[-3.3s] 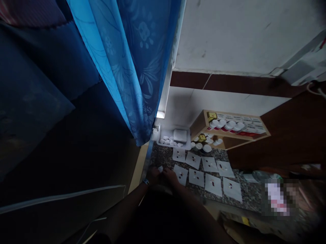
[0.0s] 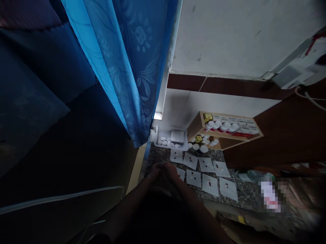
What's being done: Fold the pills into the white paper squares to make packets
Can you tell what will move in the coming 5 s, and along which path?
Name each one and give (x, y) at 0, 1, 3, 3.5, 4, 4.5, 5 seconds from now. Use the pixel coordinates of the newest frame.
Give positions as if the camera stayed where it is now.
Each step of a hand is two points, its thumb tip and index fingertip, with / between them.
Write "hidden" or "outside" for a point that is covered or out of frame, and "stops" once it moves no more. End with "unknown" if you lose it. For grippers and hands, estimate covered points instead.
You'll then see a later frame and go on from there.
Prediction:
left hand: (164, 169)/(165, 166) (161, 168)/(160, 167) (162, 173)/(161, 169) (160, 172)/(160, 170) (162, 173)/(160, 175) (161, 171)/(160, 173) (162, 171)/(161, 172)
right hand: (162, 169)/(159, 167) (164, 171)/(164, 171) stops

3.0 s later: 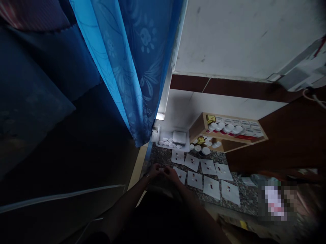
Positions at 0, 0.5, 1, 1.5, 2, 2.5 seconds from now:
left hand: (163, 173)/(162, 169) (161, 173)/(161, 170) (163, 173)/(161, 175) (162, 171)/(161, 173) (163, 171)/(162, 172) (164, 172)/(164, 172)

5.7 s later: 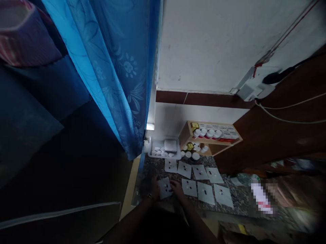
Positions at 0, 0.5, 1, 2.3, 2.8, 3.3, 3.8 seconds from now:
white paper square with pills: (165, 188) (161, 186) hidden (163, 181) (162, 181) stops

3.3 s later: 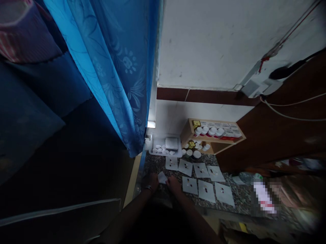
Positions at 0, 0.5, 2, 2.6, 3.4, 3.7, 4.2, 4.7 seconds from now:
left hand: (156, 179)/(158, 179) (163, 187)/(164, 185) (163, 192)/(162, 191) (161, 189)/(161, 190) (158, 180)/(159, 177) (158, 178)/(159, 175) stops
right hand: (167, 181)/(167, 182) (167, 181)/(168, 182) (166, 184)/(165, 182) (167, 184)/(165, 182) (163, 181)/(163, 182) (162, 179)/(162, 180) (162, 178)/(162, 178) unknown

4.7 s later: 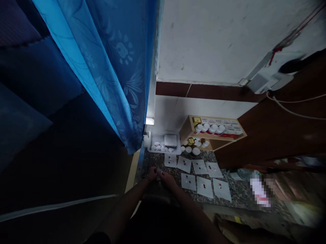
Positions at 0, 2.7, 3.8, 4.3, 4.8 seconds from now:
left hand: (158, 174)/(158, 174) (155, 180)/(158, 175) (157, 179)/(158, 180) (156, 186)/(160, 183) (158, 187)/(160, 183)

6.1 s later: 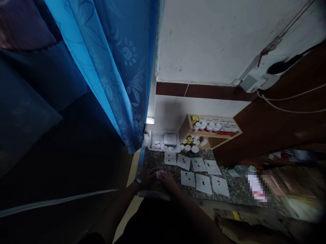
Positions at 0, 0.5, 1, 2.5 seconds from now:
left hand: (151, 178)/(156, 175) (157, 181)/(158, 175) (158, 184)/(161, 180) (159, 185)/(162, 175)
right hand: (163, 180)/(158, 176) (163, 181)/(157, 176) (163, 180)/(158, 176) (162, 171)/(161, 171)

